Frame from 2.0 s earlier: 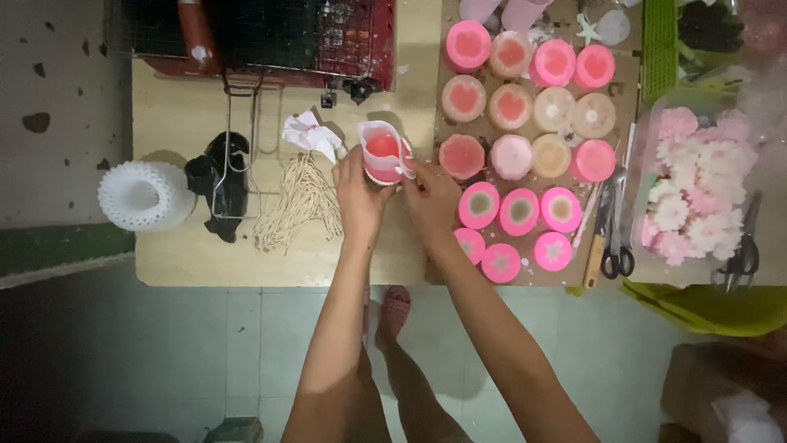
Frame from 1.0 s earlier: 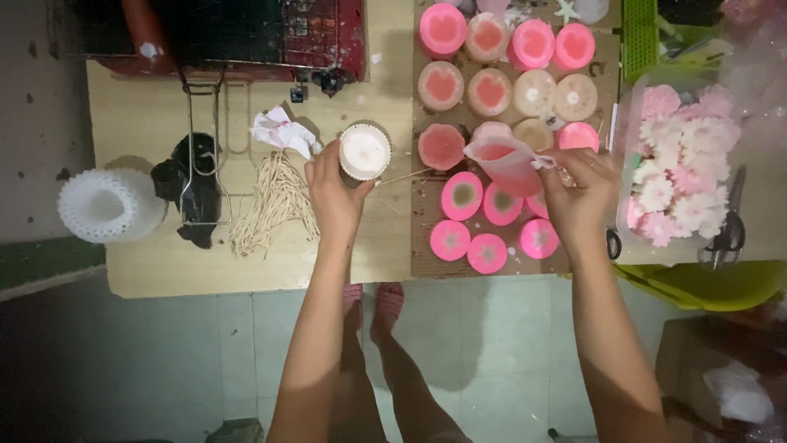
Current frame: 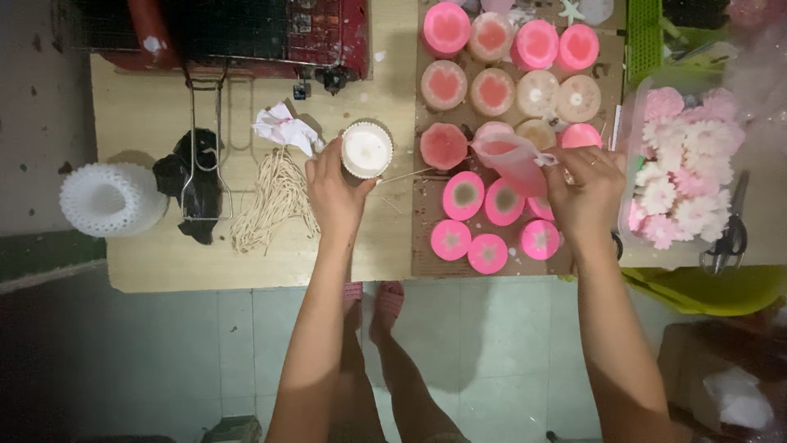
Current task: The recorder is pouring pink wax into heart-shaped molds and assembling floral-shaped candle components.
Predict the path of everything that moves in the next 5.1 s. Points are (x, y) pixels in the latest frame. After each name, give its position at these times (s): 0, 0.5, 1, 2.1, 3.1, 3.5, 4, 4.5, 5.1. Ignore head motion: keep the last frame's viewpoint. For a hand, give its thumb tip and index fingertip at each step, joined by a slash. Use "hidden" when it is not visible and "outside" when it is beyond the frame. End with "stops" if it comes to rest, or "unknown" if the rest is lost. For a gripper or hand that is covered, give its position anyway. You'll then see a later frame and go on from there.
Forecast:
small plastic pitcher of pink wax: (513, 161) (530, 143) (391, 139) (360, 154) stops
pale pink silicone flower mold: (493, 129) (493, 129) (493, 129) (493, 129) (511, 138) (602, 187) outside outside outside
left hand: (375, 185)/(341, 138) (375, 184)/(338, 136) (373, 181)/(338, 132) (390, 211)/(378, 184) (404, 290)/(396, 265) (457, 286)/(457, 263) (600, 277)/(594, 221) (624, 231)/(616, 184) (663, 250)/(659, 205)
right hand: (549, 162)/(551, 158) (567, 143)/(574, 139) (429, 141)/(433, 132) (487, 217)/(488, 216) (488, 168)/(516, 112) (533, 200)/(562, 146) (582, 311)/(719, 233) (692, 253)/(722, 237) (728, 272)/(711, 288)

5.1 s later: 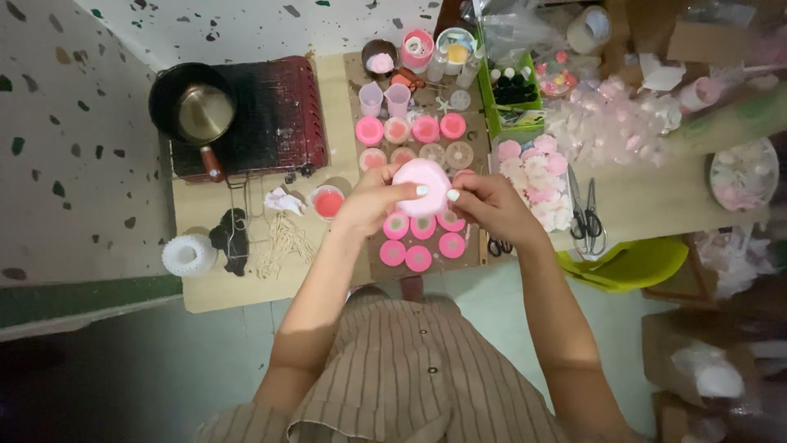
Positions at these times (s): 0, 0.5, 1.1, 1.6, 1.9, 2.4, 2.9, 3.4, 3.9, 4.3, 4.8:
pale pink silicone flower mold: (421, 187) (431, 192) (431, 201) (428, 202) (430, 212) (432, 198) (432, 169) (429, 174) (424, 171) (426, 180) (430, 171)
left hand: (420, 192)/(427, 177) (430, 195)/(436, 189) (425, 199)/(436, 188) (430, 208)/(439, 193) (431, 219)/(440, 202) (429, 202)/(436, 192) (430, 174)/(437, 164) (426, 176)/(442, 166) (420, 176)/(431, 167) (420, 186)/(445, 167) (429, 177)/(432, 165)
right hand: (451, 197)/(459, 210) (456, 208)/(460, 219) (459, 221)/(451, 227) (444, 218)/(446, 227) (456, 228)/(465, 239) (457, 213)/(465, 227) (455, 181)/(463, 195) (459, 185)/(467, 200) (448, 186)/(449, 197) (463, 199)/(465, 211) (446, 181)/(452, 189)

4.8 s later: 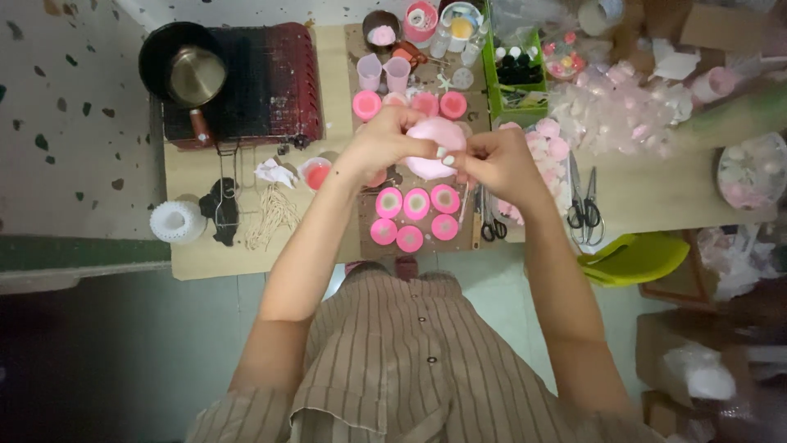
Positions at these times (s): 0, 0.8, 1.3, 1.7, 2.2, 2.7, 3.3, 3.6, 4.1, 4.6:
pale pink silicone flower mold: (435, 148) (422, 161) (422, 164) (420, 182) (423, 180) (421, 189) (427, 194) (424, 197) (427, 204) (428, 163)
left hand: (434, 155)/(437, 142) (419, 165)/(436, 149) (426, 176)/(428, 154) (419, 188)/(430, 174) (418, 180)/(431, 165) (421, 198)/(437, 179) (421, 198)/(438, 177) (421, 208)/(433, 190) (421, 214)/(448, 194) (428, 163)/(437, 152)
right hand: (451, 159)/(456, 168) (450, 188)/(448, 203) (445, 187)/(446, 194) (447, 203)/(453, 209) (450, 199)/(456, 210) (448, 207)/(449, 216) (459, 215)/(462, 221) (440, 208)/(463, 212) (457, 214)/(469, 224) (446, 193)/(453, 204)

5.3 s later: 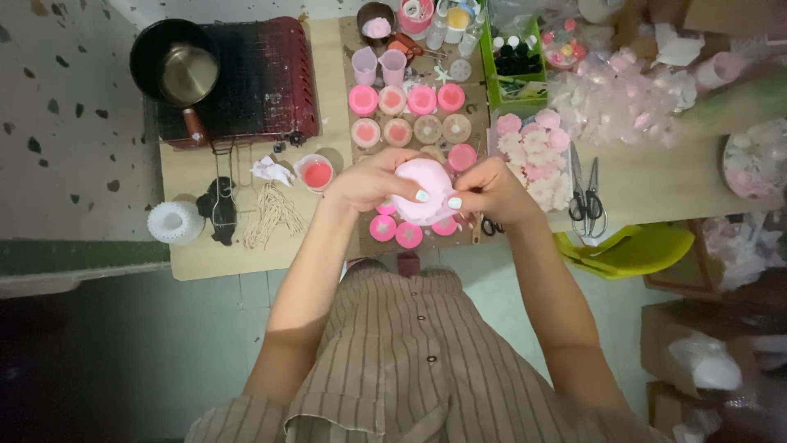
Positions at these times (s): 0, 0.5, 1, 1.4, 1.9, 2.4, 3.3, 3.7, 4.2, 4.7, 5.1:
pale pink silicone flower mold: (424, 191) (422, 174) (424, 193) (433, 193) (421, 172) (420, 182) (421, 174) (421, 180) (421, 159) (413, 173) (417, 177)
left hand: (420, 197)/(442, 173) (422, 179)/(431, 163) (424, 203)/(444, 179) (425, 197)/(450, 176) (425, 177)/(431, 159) (416, 183)/(436, 165) (423, 179)/(439, 163) (418, 182)/(437, 168) (415, 153)/(425, 141) (419, 174)/(424, 167) (424, 179)/(429, 169)
right hand: (452, 203)/(463, 212) (443, 194)/(450, 204) (454, 206)/(464, 214) (481, 198)/(477, 208) (439, 187)/(449, 199) (450, 205)/(455, 213) (451, 187)/(455, 201) (456, 196)/(454, 203) (447, 181)/(445, 192) (433, 188)/(440, 199) (432, 183)/(440, 199)

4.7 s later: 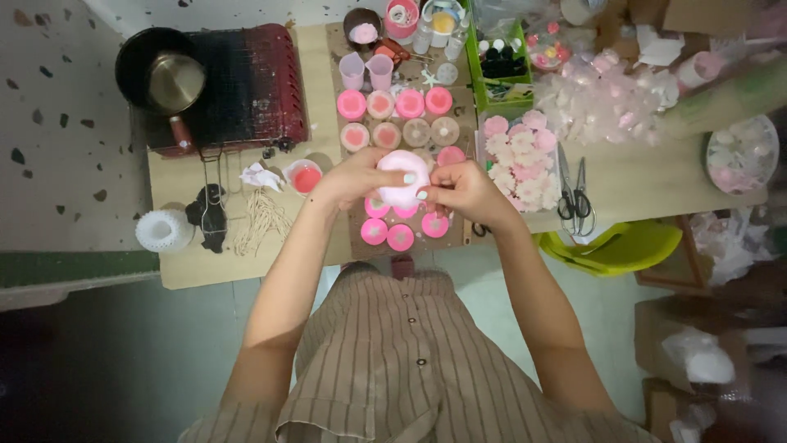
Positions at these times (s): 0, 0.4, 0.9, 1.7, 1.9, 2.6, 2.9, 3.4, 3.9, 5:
pale pink silicone flower mold: (402, 178) (407, 182) (399, 185) (398, 190) (404, 192) (409, 195) (397, 183) (402, 172) (406, 175) (408, 213)
left hand: (408, 180)/(414, 172) (413, 184)/(418, 174) (396, 188)/(414, 174) (399, 207)/(407, 186) (405, 211)/(416, 187) (392, 209)/(420, 177) (389, 195)/(414, 164) (391, 165)/(405, 153) (387, 165)/(409, 155) (391, 235)/(419, 198)
right hand: (422, 193)/(430, 203) (421, 188)/(430, 203) (426, 201)/(423, 212) (419, 201)/(432, 207) (427, 202)/(433, 200) (441, 204)/(444, 208) (426, 185)/(433, 191) (422, 200)/(420, 197) (430, 195)/(425, 195) (430, 221)/(453, 212)

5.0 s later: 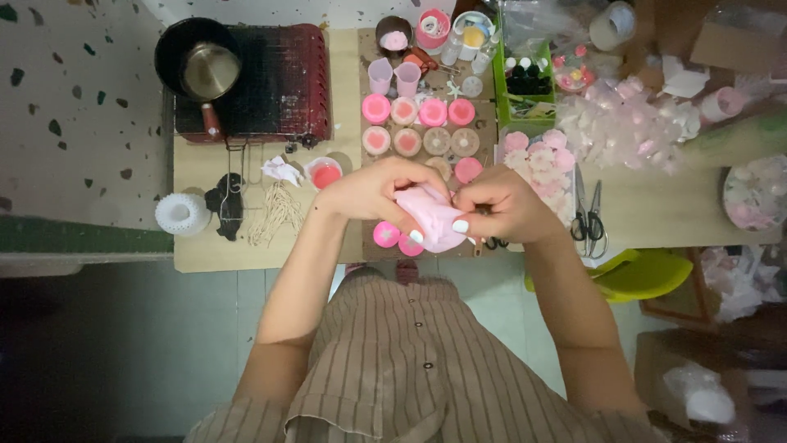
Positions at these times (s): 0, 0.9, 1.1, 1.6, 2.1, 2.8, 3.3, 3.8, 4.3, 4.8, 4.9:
pale pink silicone flower mold: (433, 218) (425, 202) (434, 210) (438, 218) (429, 183) (434, 202) (433, 198) (437, 185) stops
left hand: (415, 239)/(445, 205) (421, 223)/(441, 193) (423, 231)/(450, 193) (418, 237)/(447, 200) (419, 208)/(428, 168) (415, 186)/(424, 178) (427, 192)/(422, 184) (420, 182)/(422, 176) (419, 200)/(432, 176) (420, 194)/(425, 169) (419, 193)/(426, 168)
right hand: (455, 227)/(478, 221) (445, 229)/(472, 218) (454, 220)/(476, 220) (463, 213)/(478, 216) (464, 174)/(463, 173) (474, 186)/(460, 194) (456, 176)/(446, 166) (423, 217)/(451, 165) (440, 212)/(457, 169) (438, 211)/(454, 165) (438, 211)/(453, 163)

